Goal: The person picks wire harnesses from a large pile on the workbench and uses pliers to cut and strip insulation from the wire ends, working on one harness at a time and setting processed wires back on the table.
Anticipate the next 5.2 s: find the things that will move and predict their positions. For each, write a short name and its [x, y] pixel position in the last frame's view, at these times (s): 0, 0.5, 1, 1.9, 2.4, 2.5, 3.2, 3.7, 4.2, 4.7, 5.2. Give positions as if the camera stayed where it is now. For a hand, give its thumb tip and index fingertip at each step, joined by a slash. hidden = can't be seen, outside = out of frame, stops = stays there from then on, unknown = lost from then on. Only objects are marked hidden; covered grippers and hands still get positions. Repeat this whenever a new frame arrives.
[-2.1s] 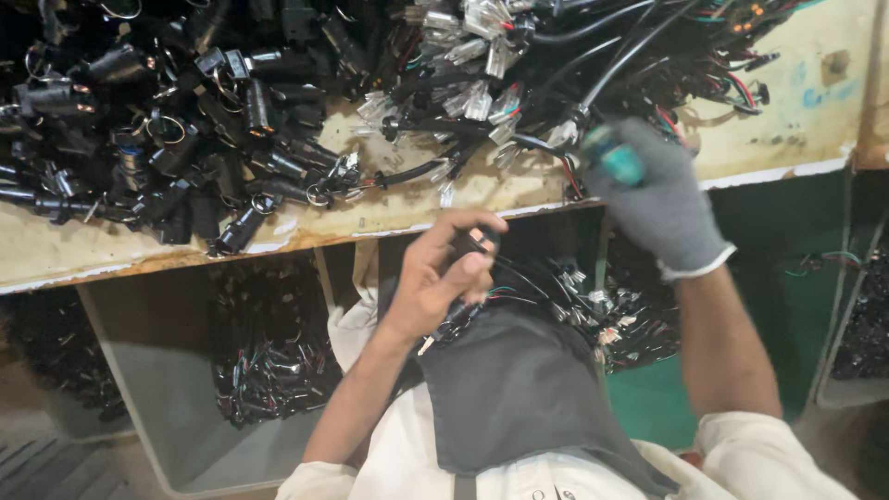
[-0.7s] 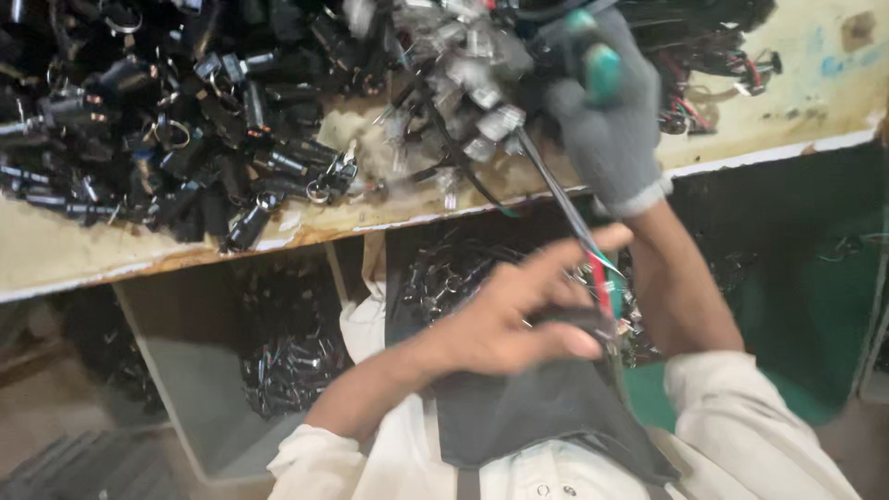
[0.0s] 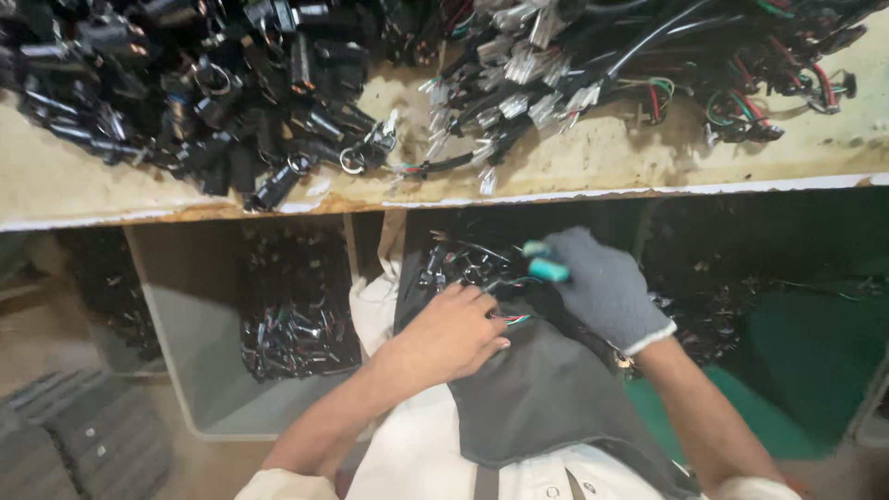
teal-handled pliers: [549, 265] [619, 140] [635, 176] [628, 176] [610, 161] [660, 182] [740, 275] [617, 155] [733, 127] [541, 332] [751, 294]
black wire harness: hidden hidden [600, 119] [585, 115] [550, 108] [519, 111] [462, 215] hidden hidden hidden hidden
black ignition switch: hidden hidden [363, 238] [476, 256] [502, 260] [507, 265] [512, 283] hidden hidden hidden hidden
black wire harness: hidden hidden hidden hidden hidden hidden hidden hidden [589, 113] [513, 209] [464, 187]
black ignition switch: hidden hidden hidden hidden hidden hidden hidden hidden [397, 256] [503, 288] [500, 284]
left hand: [507, 347]/[500, 331] [334, 162]/[345, 131] [395, 265]/[356, 215] [482, 275]/[488, 238] [508, 266]/[520, 241] [515, 267]/[529, 247] [536, 300]/[540, 268] [397, 187]/[423, 148] [473, 269]/[454, 236] [517, 300]/[526, 257] [523, 301]/[530, 265]
right hand: [551, 275]/[548, 249] [602, 147]/[602, 103] [619, 163]/[646, 135] [637, 169]/[652, 146] [580, 169]/[604, 157] [596, 192]/[596, 181] [657, 252]/[638, 251] [624, 157]/[647, 138] [636, 163]/[668, 153] [547, 305]/[542, 290] [579, 292]/[603, 302]

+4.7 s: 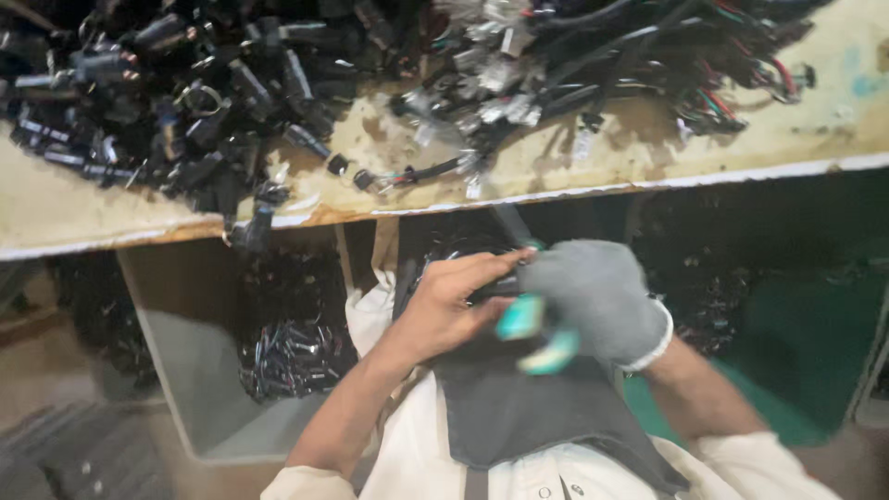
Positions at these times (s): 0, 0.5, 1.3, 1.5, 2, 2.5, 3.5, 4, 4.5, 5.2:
teal-handled pliers: [535, 331] [731, 277] [729, 182] [728, 160] [619, 172] [688, 231] [740, 201] [625, 265] [701, 196] [667, 175]
black wire harness: [500, 211] [451, 192] hidden hidden hidden hidden hidden hidden hidden hidden
black wire harness: hidden hidden hidden [619, 78] [582, 123] [558, 152] [551, 196] [538, 192] [637, 326] hidden
black ignition switch: hidden [307, 146] [307, 146] [310, 150] [387, 215] [509, 271] [550, 293] [532, 296] [582, 369] hidden
black wire harness: hidden hidden hidden outside [673, 36] [677, 50] [635, 99] [701, 123] [823, 89] [586, 67]
left hand: [509, 300]/[515, 257] [515, 299]/[519, 264] [398, 222]/[377, 170] [338, 187]/[327, 140] [414, 223]/[377, 191] [527, 291]/[544, 257] [564, 312]/[563, 284] [529, 302]/[524, 224] [572, 369]/[600, 273] [372, 61]/[390, 10]
right hand: [539, 303]/[534, 289] [568, 286]/[592, 295] unknown

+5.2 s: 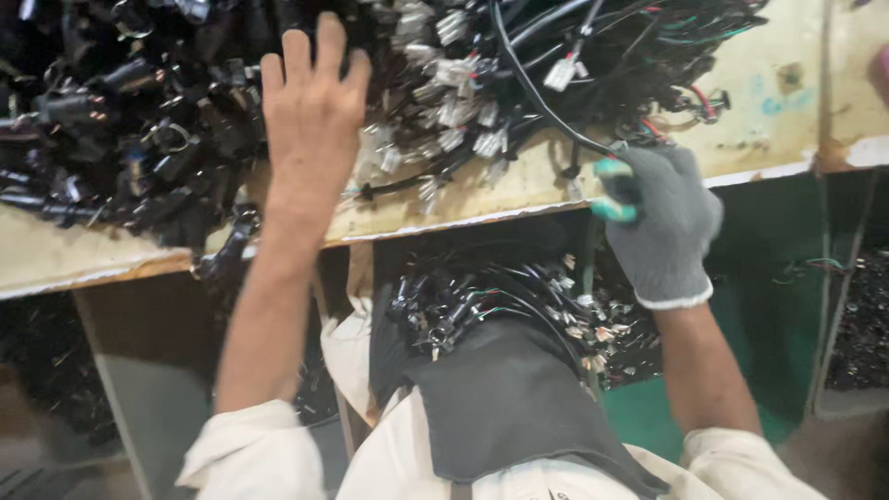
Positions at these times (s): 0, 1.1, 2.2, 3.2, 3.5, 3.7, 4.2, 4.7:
teal-handled pliers: [615, 190] [637, 269] [622, 252] [557, 195] [578, 183] [567, 184] [545, 261] [643, 217]
black wire harness: [535, 97] [395, 227] hidden hidden hidden hidden hidden hidden
black wire harness: hidden hidden [695, 95] [561, 144] [548, 148] [542, 155] [411, 254] [439, 328]
black ignition switch: hidden hidden hidden [249, 162] [416, 238] [457, 266] [465, 288] [519, 357]
left hand: [337, 96]/[351, 51] [504, 290]/[504, 263] [258, 213]/[187, 166] [293, 163]/[254, 141] [426, 263]/[418, 223] [461, 282]/[470, 248] [489, 285]/[490, 267] [538, 361]/[553, 304]
right hand: [601, 185]/[611, 161] [553, 272]/[560, 274] [567, 186]/[591, 162] [551, 197]/[567, 170] [581, 186]/[601, 158] [576, 189]/[596, 163] [507, 278]/[512, 253] [595, 230]/[599, 205]

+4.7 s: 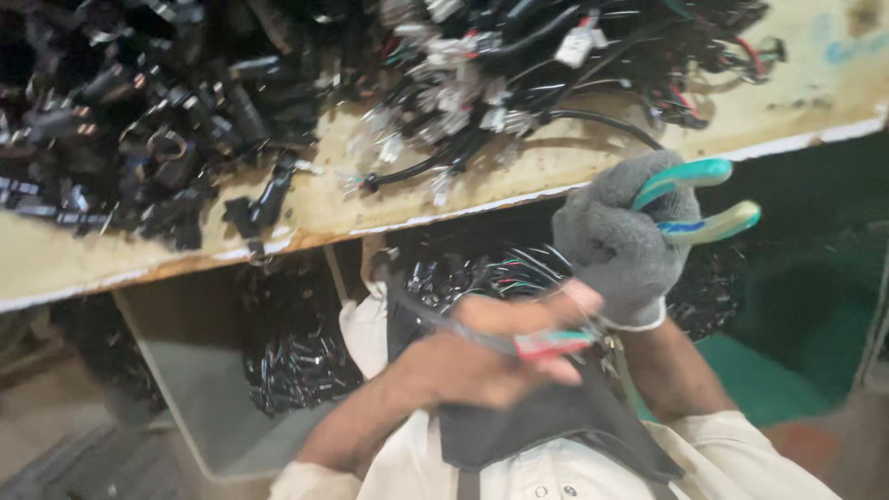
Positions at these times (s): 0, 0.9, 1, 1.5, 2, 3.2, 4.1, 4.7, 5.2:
teal-handled pliers: [674, 207] [596, 188] [603, 166] [577, 148] [606, 158] [705, 260] [465, 187] [570, 160] [579, 144]
black wire harness: [604, 119] [557, 124] [556, 119] [536, 143] [522, 160] [439, 282] hidden hidden hidden
black ignition switch: hidden [394, 233] [382, 238] [410, 256] [446, 257] [483, 304] [456, 285] hidden hidden
black ignition switch: hidden hidden hidden hidden hidden hidden hidden [258, 180] [405, 256]
left hand: [556, 358]/[571, 298] [397, 239]/[397, 209] [382, 246]/[385, 215] [408, 267]/[402, 232] [461, 262]/[463, 230] [513, 311]/[515, 266] [481, 324]/[493, 261] [307, 183]/[270, 156] [429, 273]/[411, 230]
right hand: [617, 222]/[622, 193] [623, 178]/[629, 145] [632, 176]/[643, 146] [579, 140]/[582, 98] [625, 169]/[631, 137] [633, 277]/[632, 273] [445, 175]/[422, 155] [559, 153]/[554, 115] [583, 152]/[600, 126]

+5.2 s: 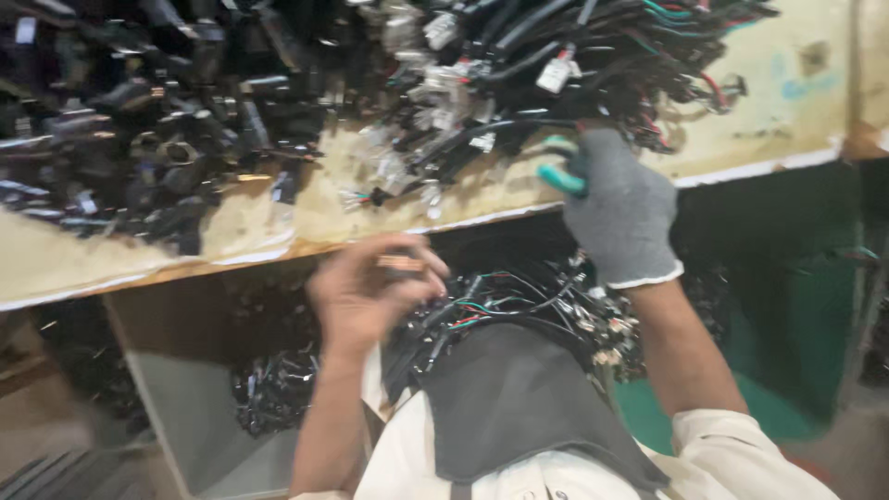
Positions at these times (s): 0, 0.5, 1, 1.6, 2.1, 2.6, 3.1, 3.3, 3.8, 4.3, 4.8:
teal-handled pliers: [564, 167] [511, 342] [670, 277] [718, 186] [588, 195] [530, 343] [583, 278] [745, 300] [661, 193] [577, 109] [551, 234]
black wire harness: [521, 124] [391, 285] [416, 296] hidden hidden hidden hidden hidden hidden hidden hidden
black ignition switch: [397, 265] [464, 297] [471, 318] hidden hidden hidden hidden hidden hidden hidden hidden
black wire harness: hidden hidden hidden [604, 108] [577, 124] [537, 185] [543, 180] [544, 186] [530, 186] [644, 301] hidden
black ignition switch: hidden hidden hidden hidden [296, 237] [491, 286] [495, 296] [499, 301] [506, 312] hidden hidden
left hand: [421, 282]/[404, 240] [483, 290]/[497, 270] [492, 332]/[499, 293] [425, 326]/[405, 291] [359, 238]/[309, 217] [509, 306]/[512, 264] [513, 307]/[510, 265] [517, 318]/[518, 278] [495, 331]/[522, 268] [517, 369]/[582, 310] [321, 188]/[324, 146]
right hand: [568, 174]/[583, 150] [509, 316]/[493, 299] [600, 283]/[597, 273] [672, 177]/[678, 165] [591, 200]/[611, 182] [528, 315]/[529, 293] [545, 284]/[558, 276] [579, 285]/[595, 300] [629, 212]/[631, 212] [539, 117]/[545, 95] [561, 208]/[562, 186]

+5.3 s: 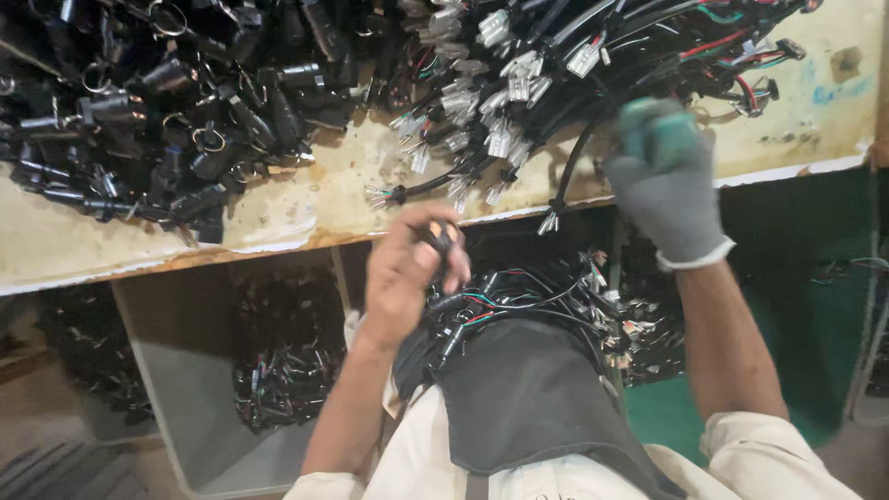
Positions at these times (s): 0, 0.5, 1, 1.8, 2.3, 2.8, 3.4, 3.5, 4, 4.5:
teal-handled pliers: [656, 135] [527, 323] [589, 246] [692, 235] [595, 69] [702, 221] [586, 169] [577, 178] [635, 316] [741, 282]
black wire harness: [576, 150] [531, 179] [534, 175] [530, 176] [582, 272] hidden hidden hidden hidden hidden
black ignition switch: [439, 242] [494, 274] [512, 271] [497, 271] [603, 404] hidden hidden hidden hidden hidden
black wire harness: hidden hidden hidden hidden hidden hidden [547, 121] [540, 122] [519, 171] [490, 174]
black ignition switch: hidden hidden hidden hidden hidden hidden hidden hidden [486, 280] [489, 300]
left hand: [429, 254]/[448, 217] [508, 274]/[520, 255] [526, 272]/[529, 246] [516, 275]/[526, 260] [588, 392]/[617, 313] [458, 237]/[465, 207] [320, 133]/[329, 119] [331, 138]/[332, 122] [500, 295]/[502, 262] [514, 316]/[512, 278]
right hand: [600, 163]/[621, 147] [527, 295]/[514, 274] [538, 269]/[539, 256] [634, 243]/[627, 245] [556, 99]/[568, 57] [655, 157]/[678, 136] [573, 183]/[580, 148] [578, 188]/[584, 153] [544, 286]/[552, 265] [619, 272]/[617, 293]

